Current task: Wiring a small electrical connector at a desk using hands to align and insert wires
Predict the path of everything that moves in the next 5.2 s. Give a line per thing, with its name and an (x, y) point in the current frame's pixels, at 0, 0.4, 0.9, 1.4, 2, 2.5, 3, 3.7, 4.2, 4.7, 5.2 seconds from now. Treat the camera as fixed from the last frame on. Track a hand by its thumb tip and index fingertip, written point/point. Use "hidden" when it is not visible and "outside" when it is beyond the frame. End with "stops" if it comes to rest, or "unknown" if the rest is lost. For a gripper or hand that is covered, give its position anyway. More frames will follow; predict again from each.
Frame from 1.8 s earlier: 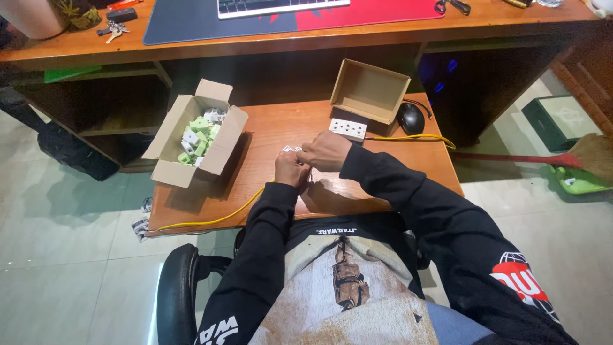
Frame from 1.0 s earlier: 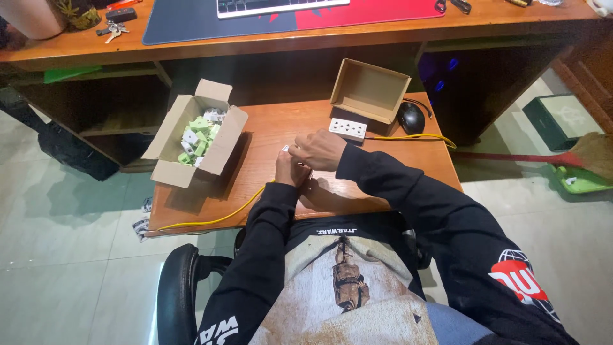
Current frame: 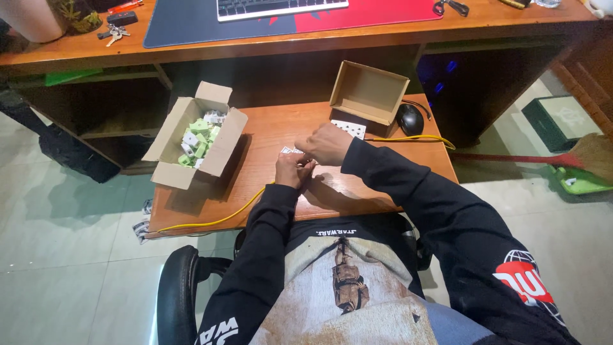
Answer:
small orange-handled screwdriver: (308, 151) (309, 153) (310, 155) (310, 157) (314, 157) (308, 155) (309, 155) (309, 155) (315, 152) (329, 151) (321, 145)
left hand: (316, 163)/(314, 160) (313, 164)/(307, 166) (312, 162)/(307, 167) (315, 166)/(311, 166) (314, 166)/(310, 168) (312, 166)/(306, 170) (312, 167)/(305, 170) (311, 167)/(306, 170) (313, 167)/(310, 161) (305, 157)/(306, 149) (303, 155)/(301, 149)
right hand: (302, 155)/(306, 147) (304, 159)/(301, 153) (301, 162)/(303, 153) (316, 164)/(311, 158) (315, 158)/(311, 150) (303, 163)/(302, 148) (304, 161)/(304, 146) (304, 161)/(306, 146) (315, 153)/(316, 143) (330, 160)/(326, 153) (309, 162)/(308, 159)

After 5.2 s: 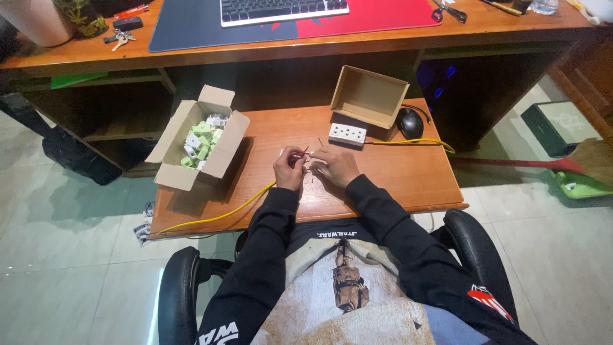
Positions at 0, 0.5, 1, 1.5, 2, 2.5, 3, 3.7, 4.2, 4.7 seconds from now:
right hand: (311, 163)/(310, 159) (309, 157)/(307, 157) (305, 150)/(305, 150) (301, 154)/(302, 156) (306, 151)/(309, 153) (309, 147)/(312, 146) (303, 158)/(304, 156) (305, 152)/(305, 150) (309, 154)/(308, 149) (310, 154)/(310, 149)

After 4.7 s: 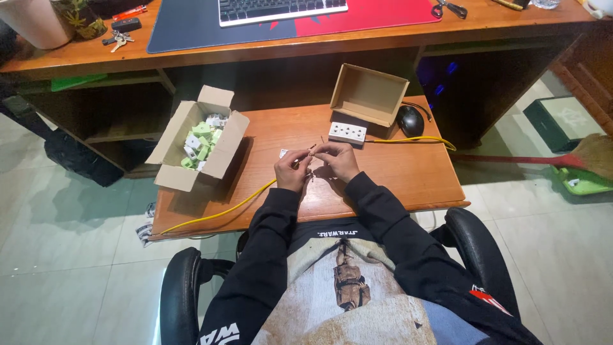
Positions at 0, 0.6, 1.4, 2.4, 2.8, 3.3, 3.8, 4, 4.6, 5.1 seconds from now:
small orange-handled screwdriver: (324, 142) (324, 143) (324, 143) (326, 143) (326, 144) (327, 146) (331, 159) (330, 153) (326, 152) (315, 156)
left hand: (312, 155)/(310, 150) (312, 156)/(312, 153) (312, 155)/(308, 149) (313, 157)/(309, 151) (315, 158)/(311, 151) (314, 159)/(311, 155) (317, 161)/(314, 158) stops
right hand: (313, 154)/(312, 149) (311, 155)/(310, 149) (312, 153)/(309, 148) (309, 154)/(308, 149) (310, 156)/(308, 152) (313, 155)/(309, 153) (325, 167)/(325, 155) (328, 173)/(326, 160) (327, 151)/(329, 148) (314, 158)/(319, 154)

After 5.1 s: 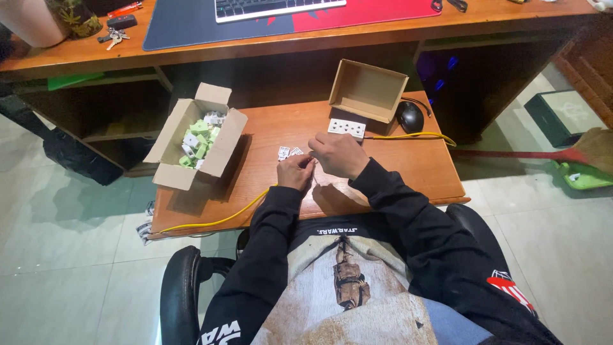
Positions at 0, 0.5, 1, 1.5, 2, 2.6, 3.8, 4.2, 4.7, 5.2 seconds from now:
left hand: (315, 160)/(313, 157) (313, 162)/(312, 162) (308, 164)/(306, 166) (309, 164)/(306, 165) (313, 164)/(307, 163) (316, 163)/(309, 163) stops
right hand: (312, 153)/(316, 149) (314, 158)/(313, 154) (312, 162)/(304, 157) (305, 160)/(297, 151) (303, 154)/(297, 150) (303, 155)/(301, 139) (308, 162)/(308, 152) (313, 159)/(311, 152) (309, 157)/(308, 146) (308, 159)/(304, 143)

